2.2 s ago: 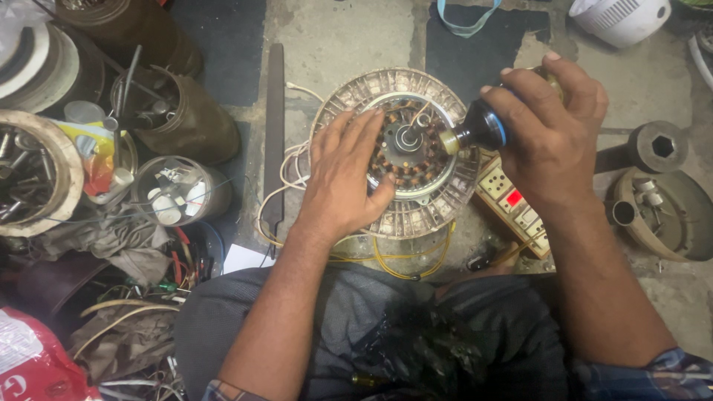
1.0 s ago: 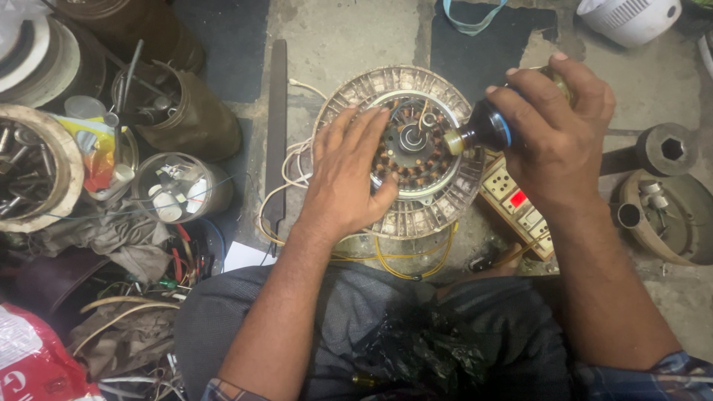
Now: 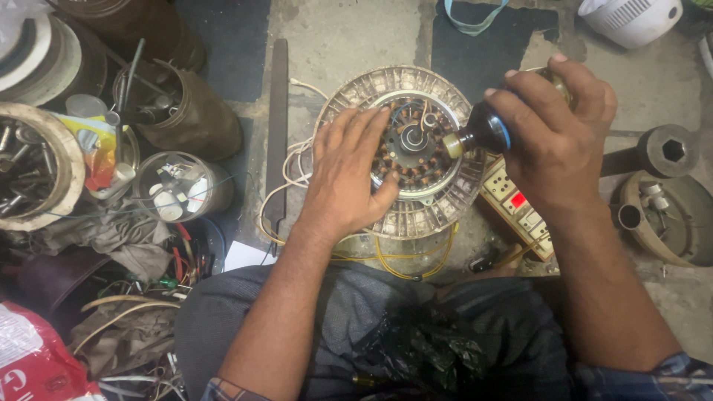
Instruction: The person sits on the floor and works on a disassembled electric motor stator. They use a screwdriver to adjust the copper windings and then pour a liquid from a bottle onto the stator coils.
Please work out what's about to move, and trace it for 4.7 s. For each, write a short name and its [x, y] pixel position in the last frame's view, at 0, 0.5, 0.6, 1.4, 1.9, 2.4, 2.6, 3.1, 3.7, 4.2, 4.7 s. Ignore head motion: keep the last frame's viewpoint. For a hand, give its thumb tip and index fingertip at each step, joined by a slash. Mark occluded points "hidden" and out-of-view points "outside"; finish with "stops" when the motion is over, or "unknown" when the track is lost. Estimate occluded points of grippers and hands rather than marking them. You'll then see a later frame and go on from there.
right hand: [504, 116]/[495, 104] [503, 118]/[496, 104] [504, 117]/[497, 104] [495, 120]/[494, 107] [499, 117]/[494, 107] [502, 116]/[494, 107] [500, 115]/[492, 108] [488, 120]/[487, 110] [496, 119]/[488, 113] [491, 120]/[488, 115] [490, 122]/[489, 116]

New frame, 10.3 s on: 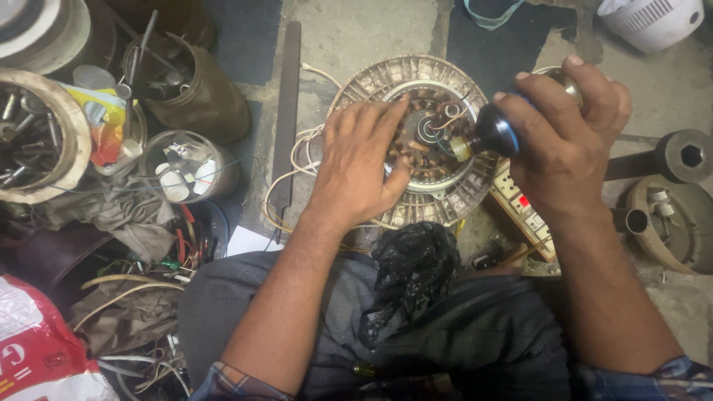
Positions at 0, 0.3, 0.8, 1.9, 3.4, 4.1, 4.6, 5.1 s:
dark bottle with blue label: [510, 125] [509, 127] [506, 130] [507, 125] [493, 134] [503, 131] [507, 133] [509, 132]
left hand: [401, 164]/[400, 97] [399, 163]/[399, 97] [398, 162]/[398, 98] [394, 160]/[394, 97] [395, 157]/[394, 96] [394, 160]/[396, 97] [394, 160]/[396, 98] [386, 157]/[394, 99]
right hand: [504, 121]/[505, 111] [502, 121]/[504, 113] [498, 121]/[499, 113] [499, 119]/[501, 112] [495, 136]/[483, 121] [508, 136]/[494, 117] [510, 132]/[497, 119] [512, 133]/[501, 115]

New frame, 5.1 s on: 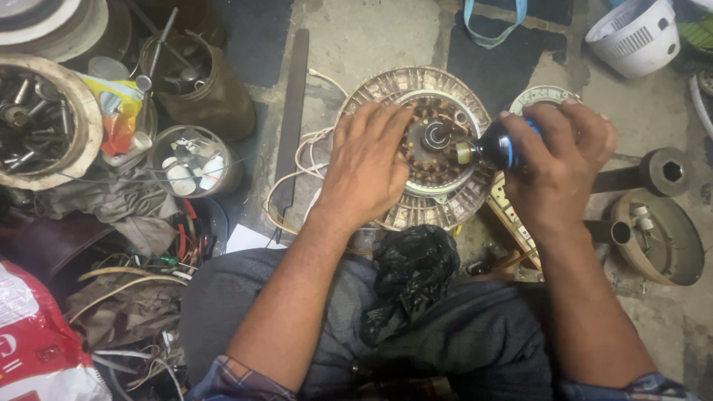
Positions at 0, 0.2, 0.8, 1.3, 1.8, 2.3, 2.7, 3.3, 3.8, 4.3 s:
dark bottle with blue label: [513, 143] [510, 143] [510, 142] [510, 142] [507, 144] [507, 144] [503, 145] [508, 153] [535, 166] [531, 167]
left hand: [393, 161]/[404, 106] [392, 163]/[402, 106] [391, 162]/[401, 104] [388, 161]/[399, 104] [388, 160]/[396, 107] [385, 158]/[396, 104] [386, 156]/[397, 103] [419, 197]/[441, 174] [438, 235]/[464, 196] [403, 166]/[408, 126]
right hand: [514, 144]/[506, 126] [512, 149]/[505, 129] [517, 152]/[505, 128] [517, 150]/[505, 128] [514, 158]/[503, 133] [508, 153]/[502, 135] [499, 149]/[495, 133] [508, 168]/[501, 134] [526, 184]/[526, 136] [528, 185]/[528, 142]

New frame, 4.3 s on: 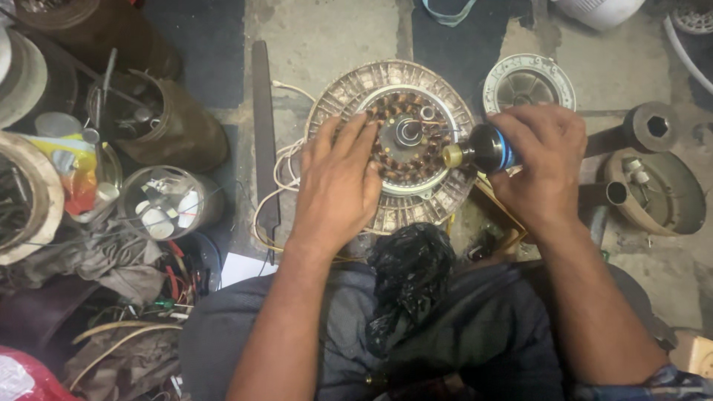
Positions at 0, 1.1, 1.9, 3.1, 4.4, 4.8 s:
dark bottle with blue label: [501, 146] [494, 136] [500, 124] [512, 115] stops
right hand: [502, 163]/[492, 122] [502, 148]/[487, 123] [515, 140]/[495, 105] [506, 134]/[503, 98] [498, 127]/[497, 99] [499, 130]/[500, 99]

